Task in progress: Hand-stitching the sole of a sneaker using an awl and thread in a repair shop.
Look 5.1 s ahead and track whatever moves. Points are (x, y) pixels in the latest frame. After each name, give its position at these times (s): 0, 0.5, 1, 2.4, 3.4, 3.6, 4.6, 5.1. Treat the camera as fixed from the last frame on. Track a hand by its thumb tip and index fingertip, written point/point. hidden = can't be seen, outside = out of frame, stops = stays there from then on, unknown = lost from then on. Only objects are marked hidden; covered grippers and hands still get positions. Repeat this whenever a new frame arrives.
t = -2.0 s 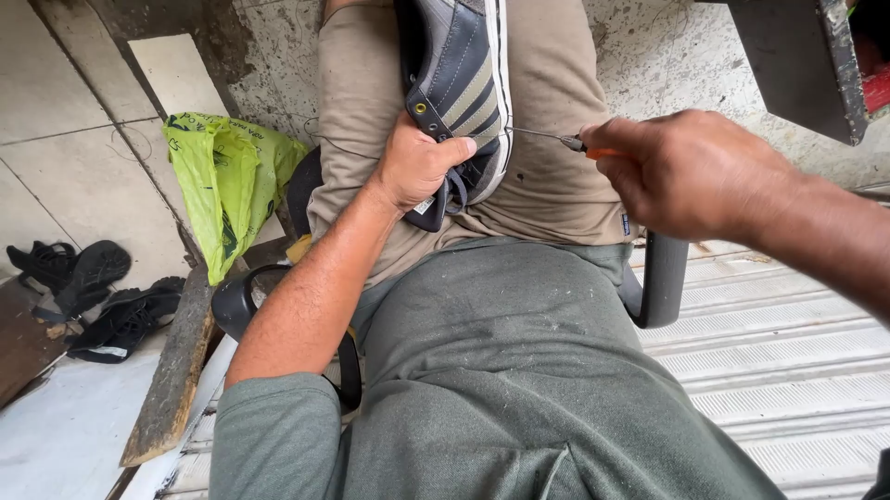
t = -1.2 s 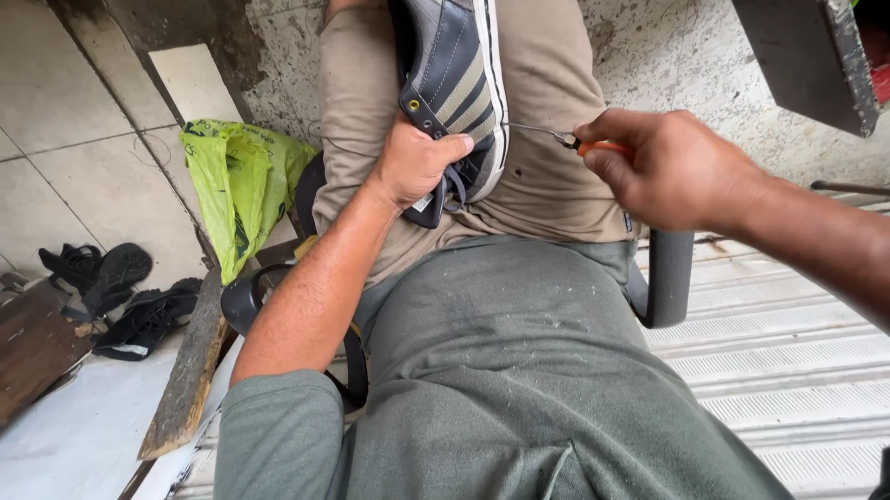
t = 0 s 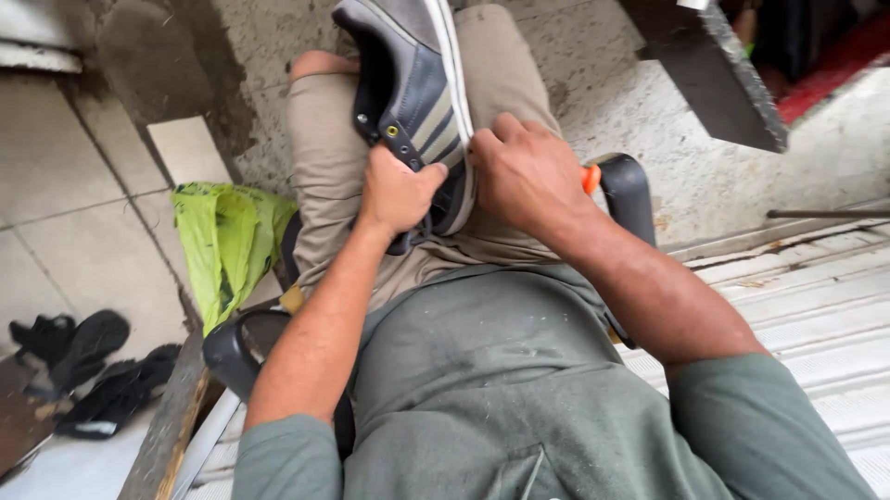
gray and navy striped sneaker: (421, 114) (450, 139) (446, 142) (455, 151) (450, 147) (448, 145) (440, 137) (449, 136)
orange-handled stitching awl: (545, 169) (579, 172) hidden (581, 168) (574, 174) (572, 170) (600, 141) (630, 176)
left hand: (439, 168)/(426, 149) (462, 183)/(441, 154) (466, 178)/(439, 180) (476, 188)/(433, 135) (437, 160)/(421, 186) (492, 174)/(454, 170) (484, 152)/(436, 130) (476, 163)/(437, 141)
right hand: (475, 158)/(493, 159) (503, 174)/(524, 168) (488, 189)/(502, 168) (491, 193)/(509, 170) (488, 190)/(506, 168) (490, 180)/(504, 165) (510, 171)/(540, 156) (574, 176)/(557, 169)

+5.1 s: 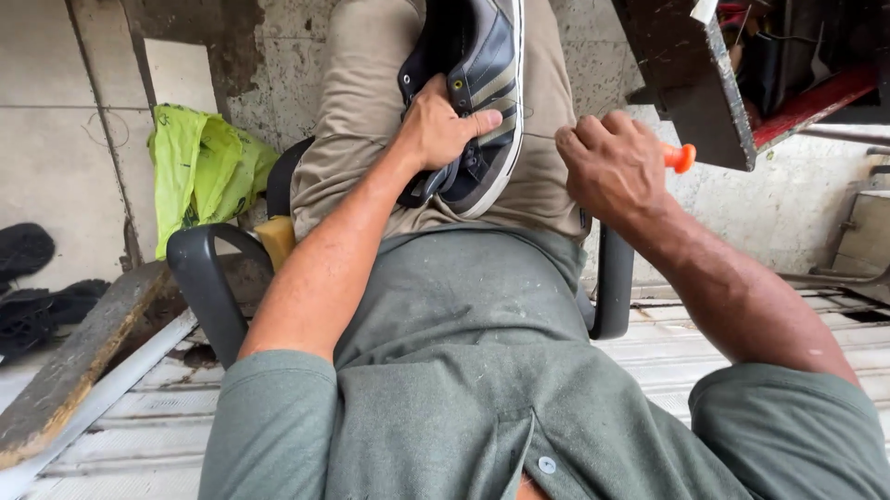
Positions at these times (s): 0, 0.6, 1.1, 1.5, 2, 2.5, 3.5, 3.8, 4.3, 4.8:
gray and navy striped sneaker: (477, 86) (486, 92) (481, 86) (483, 87) (480, 87) (469, 77) (467, 80) (468, 70) stops
orange-handled stitching awl: (634, 156) (596, 168) (571, 145) (622, 132) (584, 153) (543, 212) (523, 224) stops
thin black thread: (542, 136) (544, 149) (539, 144) (536, 139) (531, 133) (530, 129) (527, 121) (523, 122) (542, 117) (530, 107)
left hand: (498, 114)/(461, 92) (505, 126)/(475, 88) (528, 151)/(476, 78) (521, 148)/(458, 87) (522, 134)/(459, 86) (497, 138)/(483, 109) (461, 131)/(426, 72) (474, 95)/(460, 109) (527, 113)/(505, 124) (517, 117)/(498, 120)
right hand: (585, 146)/(571, 137) (566, 170)/(565, 158) (525, 153)/(528, 154) (507, 149)/(567, 139) (549, 138)/(538, 137) (534, 220)/(506, 183) (550, 136)/(548, 136) (533, 118)/(542, 113) (569, 128)/(581, 96) (539, 102)/(567, 94)

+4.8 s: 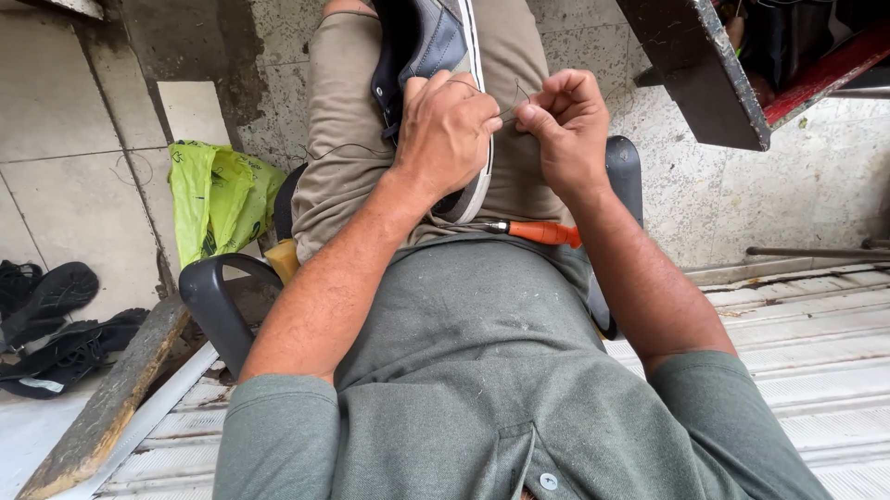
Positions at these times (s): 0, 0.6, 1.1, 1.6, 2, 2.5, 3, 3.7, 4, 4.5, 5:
gray and navy striped sneaker: (442, 78) (440, 93) (443, 95) (441, 92) (435, 87) (430, 95) (436, 96) (431, 100) (433, 105) (438, 98) (441, 74)
orange-handled stitching awl: (523, 231) (523, 231) (523, 231) (523, 231) (523, 231) (523, 231) (523, 231) (523, 231) (523, 231) (519, 226) (581, 208)
thin black thread: (512, 111) (513, 139) (518, 114) (535, 142) (507, 130) (529, 91) (307, 160) (279, 170) (267, 181) (509, 106) (338, 130)
left hand: (500, 122)/(480, 129) (462, 137)/(400, 80) (483, 135)/(461, 108) (475, 134)/(468, 115) (470, 125)/(454, 120) (416, 132)/(391, 120) (214, 172)/(218, 205) (100, 163)/(132, 190) (81, 182)/(112, 205) (383, 129)/(342, 72) (454, 117)/(458, 92)
right hand: (520, 105)/(547, 93) (528, 164)/(527, 143) (575, 126)/(575, 121) (588, 198)/(602, 186) (527, 134)/(472, 113) (537, 108)/(548, 119) (528, 118)/(542, 136) (456, 145)/(503, 129) (455, 147)/(494, 133) (509, 221)/(527, 208) (590, 223)/(582, 209)

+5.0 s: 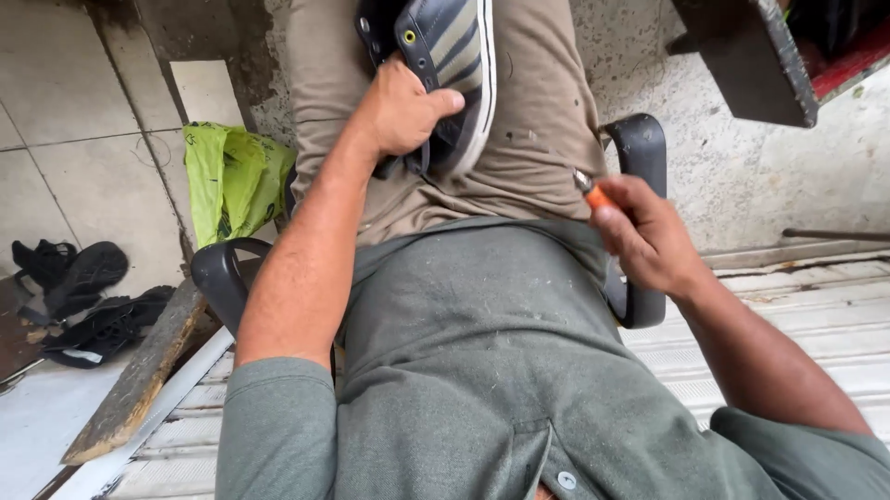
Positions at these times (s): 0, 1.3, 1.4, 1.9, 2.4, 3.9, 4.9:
gray and navy striped sneaker: (445, 50) (437, 53) (437, 53) (439, 64) (436, 61) (459, 76) (454, 88)
orange-handled stitching awl: (592, 194) (552, 166) (559, 161) (564, 127) (560, 130) (590, 121) (603, 137)
thin black thread: (509, 64) (509, 64) (509, 64) (509, 64) (509, 64) (538, 63) (346, 82)
left hand: (459, 97)/(464, 69) (456, 104)/(463, 68) (456, 107)/(461, 83) (459, 119)/(468, 93) (457, 115)/(461, 100) (476, 116)/(463, 125) (253, 77)/(264, 78)
right hand: (602, 211)/(594, 195) (555, 192)/(549, 150) (565, 189)/(547, 145) (595, 165)/(541, 111) (590, 164)/(532, 113) (529, 125)/(535, 118) (519, 128)/(548, 127)

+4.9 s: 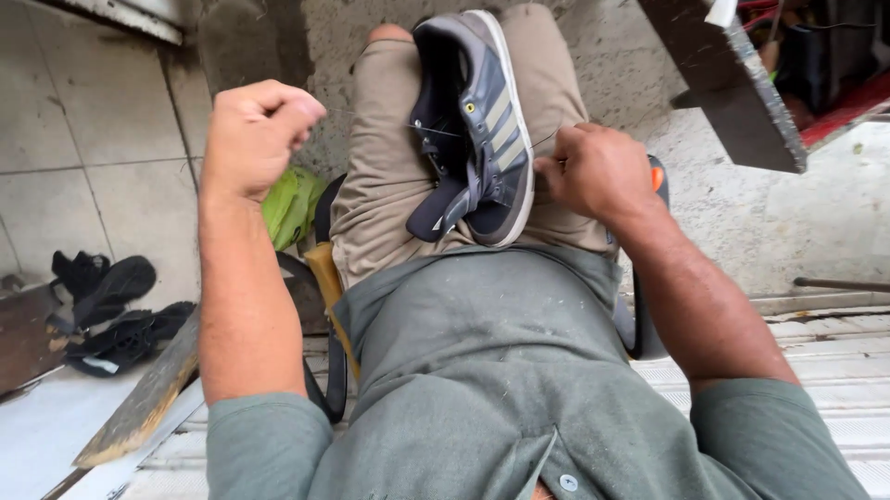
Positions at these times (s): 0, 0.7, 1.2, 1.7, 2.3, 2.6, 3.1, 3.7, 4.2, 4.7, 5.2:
gray and navy striped sneaker: (481, 128) (477, 120) (480, 124) (477, 124) (477, 122) (477, 123) (482, 124) (472, 119) (466, 118) (468, 125) (468, 125)
orange-handled stitching awl: (615, 174) (611, 173) (608, 181) (638, 151) (534, 244) stops
thin black thread: (389, 119) (547, 128) (548, 132) (548, 152) (542, 141) (546, 150) (552, 157) (544, 171) (536, 146) (365, 171) (328, 160)
left hand: (313, 112)/(322, 114) (523, 157)/(489, 182) (513, 179)/(484, 177) (510, 144)/(475, 135) (505, 153)/(479, 166) (509, 154)/(490, 158) (511, 151)/(496, 153) (504, 147)/(476, 157) (449, 163)/(442, 154) (265, 182)/(255, 167) (195, 164)/(177, 160)
right hand: (538, 164)/(564, 163) (542, 164)/(563, 163) (543, 162)/(560, 167) (545, 175)/(574, 157) (536, 221)/(548, 214) (567, 149)/(572, 147) (559, 218)/(575, 184) (590, 202)/(648, 243) (555, 138)/(564, 152) (564, 154)/(573, 163) (574, 116)/(579, 144)

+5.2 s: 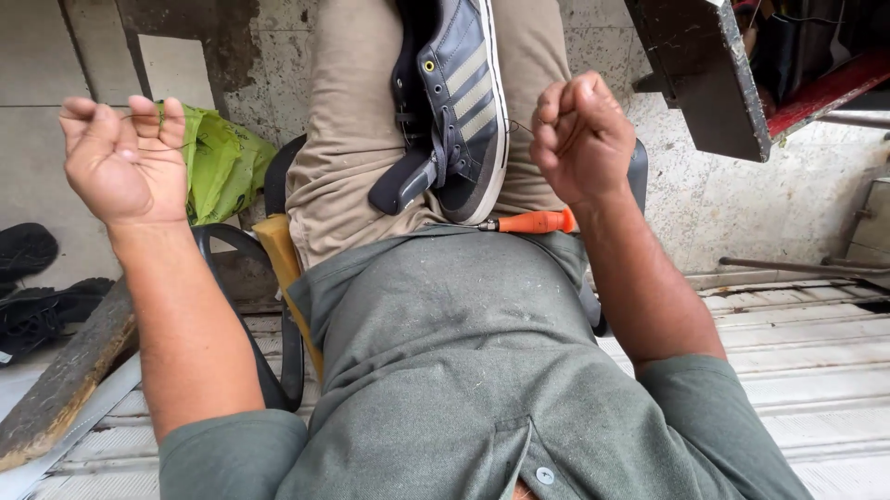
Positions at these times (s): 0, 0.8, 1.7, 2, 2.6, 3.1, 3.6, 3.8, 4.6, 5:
gray and navy striped sneaker: (456, 86) (456, 98) (467, 90) (466, 55) (453, 67) (453, 68) (456, 66) (457, 67) (462, 82) (463, 79)
orange-handled stitching awl: (517, 222) (517, 222) (572, 247) (592, 216) (565, 191) (563, 192) (569, 187) (583, 174) (585, 152) (582, 153)
thin black thread: (299, 117) (259, 163) (570, 95) stops
left hand: (110, 111)/(85, 104) (18, 134)/(10, 164) (501, 151)/(475, 135) (483, 114)/(491, 86) (466, 126)/(464, 120) (467, 125)/(475, 99) (468, 124)/(476, 104) (469, 123)/(474, 110) (476, 137)/(486, 119) (478, 133)/(491, 109)
right hand: (572, 87)/(577, 119) (477, 150)/(517, 138) (586, 261)/(581, 246) (592, 242)/(592, 207) (564, 214)/(565, 183) (561, 214)/(562, 183) (569, 208)/(564, 173) (584, 193)/(574, 160) (606, 188)/(557, 141) (602, 186)/(553, 135)

